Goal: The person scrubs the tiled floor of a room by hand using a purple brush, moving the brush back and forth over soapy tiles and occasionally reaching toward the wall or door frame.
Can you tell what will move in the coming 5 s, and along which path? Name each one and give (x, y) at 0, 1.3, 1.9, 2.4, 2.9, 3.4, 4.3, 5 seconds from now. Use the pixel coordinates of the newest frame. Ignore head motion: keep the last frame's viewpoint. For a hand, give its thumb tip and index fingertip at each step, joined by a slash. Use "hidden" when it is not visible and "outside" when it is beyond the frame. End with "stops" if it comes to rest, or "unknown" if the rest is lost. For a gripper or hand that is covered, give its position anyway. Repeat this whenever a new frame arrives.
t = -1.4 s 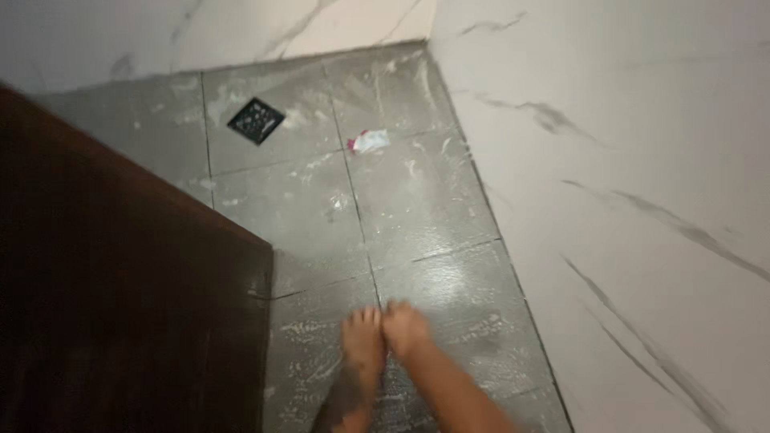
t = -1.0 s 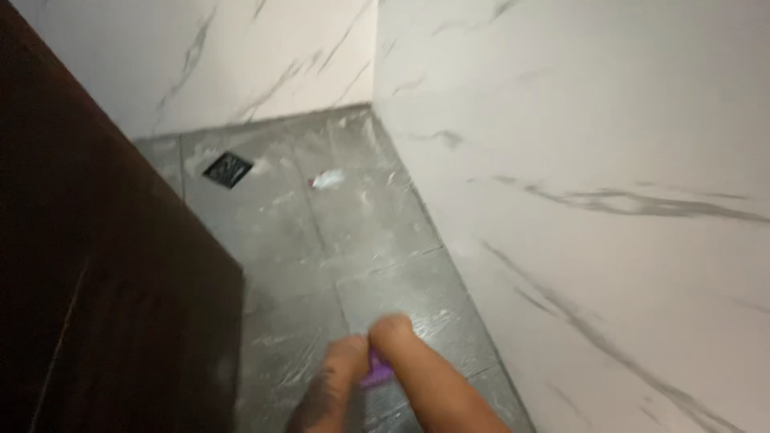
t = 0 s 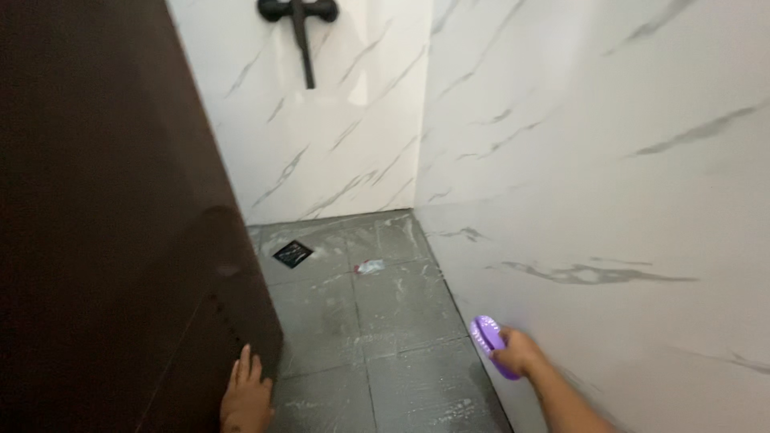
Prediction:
purple scrub brush: (494, 346) (473, 342) (474, 351) stops
left hand: (271, 417)/(265, 394) (268, 396)/(271, 371) (271, 390)/(268, 372) (273, 393)/(269, 374) (268, 393)/(268, 373) stops
right hand: (490, 358)/(496, 351) (475, 346)/(481, 345) (472, 354)/(478, 350) (474, 346)/(479, 344) stops

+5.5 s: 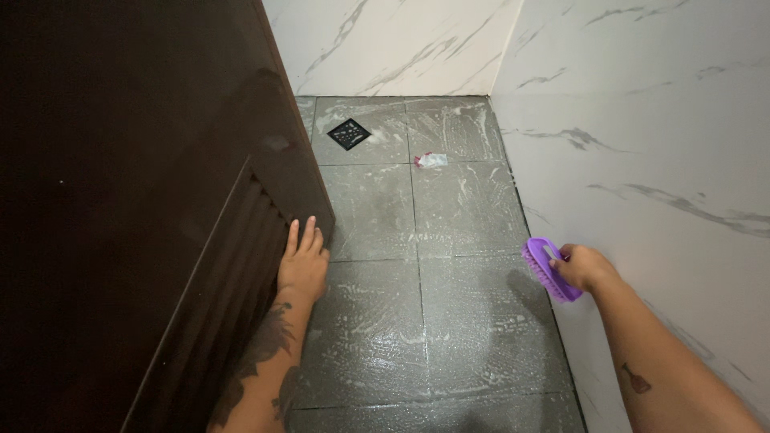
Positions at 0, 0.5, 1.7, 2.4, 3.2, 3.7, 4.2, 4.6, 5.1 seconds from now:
purple scrub brush: (552, 268) (553, 269) (553, 268) (560, 266) (500, 286) (543, 277) (568, 261) (571, 274) (545, 282)
left hand: (322, 277)/(324, 259) (322, 276)/(325, 259) (321, 276)/(324, 259) (352, 290)/(346, 270) unknown
right hand: (554, 268)/(560, 263) (555, 268)/(561, 264) (557, 268)/(562, 264) (534, 266)/(565, 265) (484, 279)/(507, 294) (539, 278)/(556, 276) (570, 254)/(585, 249) (573, 277)/(591, 276) (548, 282)/(554, 273)

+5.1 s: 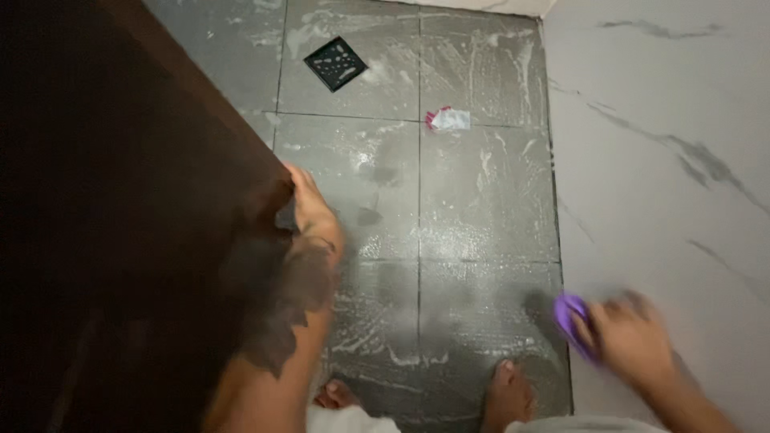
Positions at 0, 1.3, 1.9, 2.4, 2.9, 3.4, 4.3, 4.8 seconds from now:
purple scrub brush: (577, 326) (485, 243) (355, 224) (524, 231) (455, 262) (367, 257) (478, 228) (365, 207)
left hand: (295, 241)/(288, 195) (487, 270)/(484, 227) (329, 239)/(329, 242) (509, 243)/(509, 247) (436, 253)/(432, 259) (333, 258)/(333, 256) (492, 220)/(488, 217) unknown
right hand: (583, 330)/(591, 313) (482, 259)/(483, 238) (340, 245)/(341, 241) (518, 262)/(509, 250) (458, 267)/(454, 260) (351, 266)/(348, 257) (486, 251)/(476, 233) (357, 216)/(350, 202)

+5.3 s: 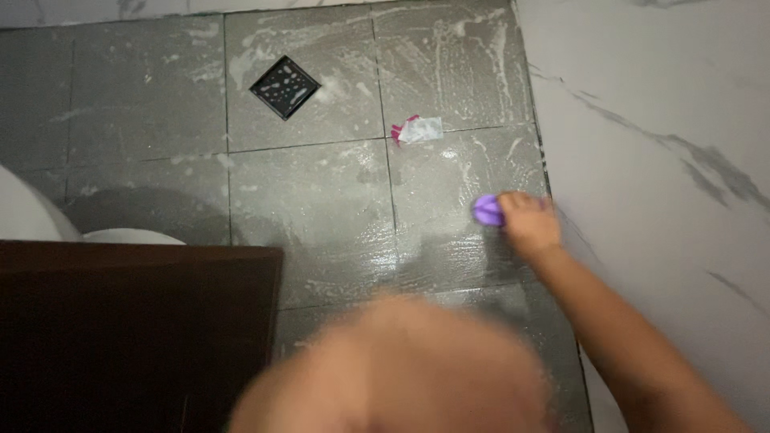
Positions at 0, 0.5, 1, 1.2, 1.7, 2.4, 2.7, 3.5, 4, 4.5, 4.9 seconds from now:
purple scrub brush: (498, 210) (391, 226) (348, 249) (433, 236) (485, 241) (375, 224) (501, 221) (338, 208) (398, 199) (481, 193) (320, 181)
torn white and pink sachet: (417, 129) (417, 129) (417, 129) (417, 129) (417, 129) (417, 129) (417, 129) (417, 129) (417, 129) (417, 129) (349, 142)
left hand: outside (373, 249)/(368, 221) (343, 257)/(344, 223) (428, 244)/(428, 228) (478, 236)/(485, 218) (368, 219)/(371, 213) (495, 214)/(502, 202) (321, 230)/(322, 214) (389, 188)/(391, 193) (475, 185)/(478, 182) (305, 195)/(307, 184)
right hand: (505, 221)/(499, 211) (407, 234)/(403, 226) (348, 254)/(342, 238) (423, 257)/(421, 225) (483, 256)/(480, 234) (375, 234)/(368, 223) (494, 240)/(497, 209) (338, 233)/(334, 212) (398, 202)/(389, 193) (476, 209)/(479, 174) (324, 191)/(317, 182)

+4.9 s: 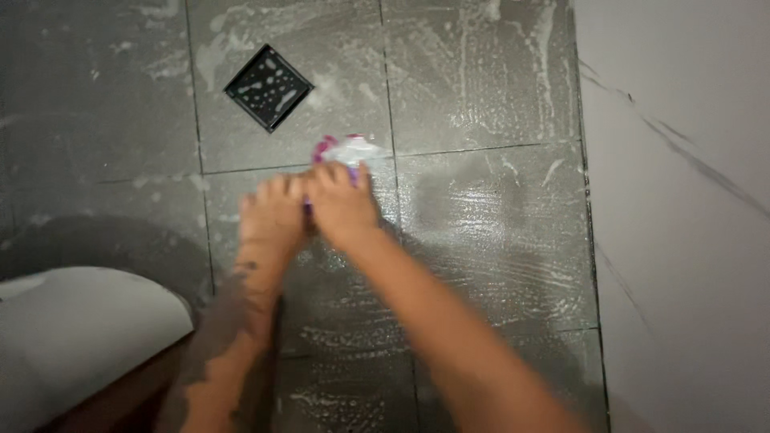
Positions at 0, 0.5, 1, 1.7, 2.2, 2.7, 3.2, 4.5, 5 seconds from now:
purple scrub brush: (315, 195) (456, 166) (460, 168) (358, 177) (535, 192) (322, 234) (476, 247) (513, 295) (447, 309)
torn white and pink sachet: (349, 150) (362, 118) (362, 118) (339, 119) stops
left hand: (298, 214)/(299, 198) (447, 156)/(453, 158) (446, 141)/(454, 142) (345, 177)/(351, 179) (529, 196)/(528, 195) (306, 260)/(305, 238) (462, 232)/(465, 238) (513, 308)/(502, 278) (447, 302)/(446, 296)
right hand: (320, 208)/(312, 195) (465, 184)/(457, 150) (464, 185)/(464, 154) (370, 179)/(359, 165) (542, 233)/(541, 184) (320, 249)/(320, 241) (480, 240)/(472, 235) (525, 300)/(523, 289) (464, 313)/(464, 311)

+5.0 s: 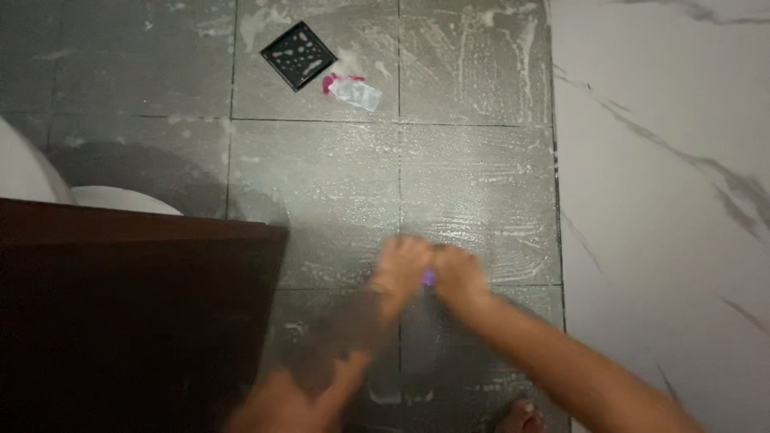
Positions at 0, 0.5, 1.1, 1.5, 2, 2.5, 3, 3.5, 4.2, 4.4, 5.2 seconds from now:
purple scrub brush: (428, 277) (364, 269) (492, 296) (350, 297) (434, 318) (475, 331) (337, 319) (522, 269) (333, 253) (396, 250) (367, 232)
left hand: (428, 272)/(428, 267) (343, 246)/(340, 231) (485, 298)/(486, 290) (347, 280)/(361, 274) (377, 402)/(379, 377) (463, 322)/(469, 327) (316, 320)/(339, 298) (547, 392)/(538, 410) (326, 270)/(337, 242) (397, 253)/(404, 233) (364, 223)/(364, 222)
right hand: (443, 277)/(444, 277) (374, 270)/(376, 268) (497, 309)/(503, 294) (365, 303)/(371, 289) (443, 316)/(440, 302) (485, 346)/(481, 326) (356, 331)/(363, 310) (534, 277)/(523, 254) (347, 275)/(349, 243) (406, 256)/(407, 246) (378, 231)/(380, 228)

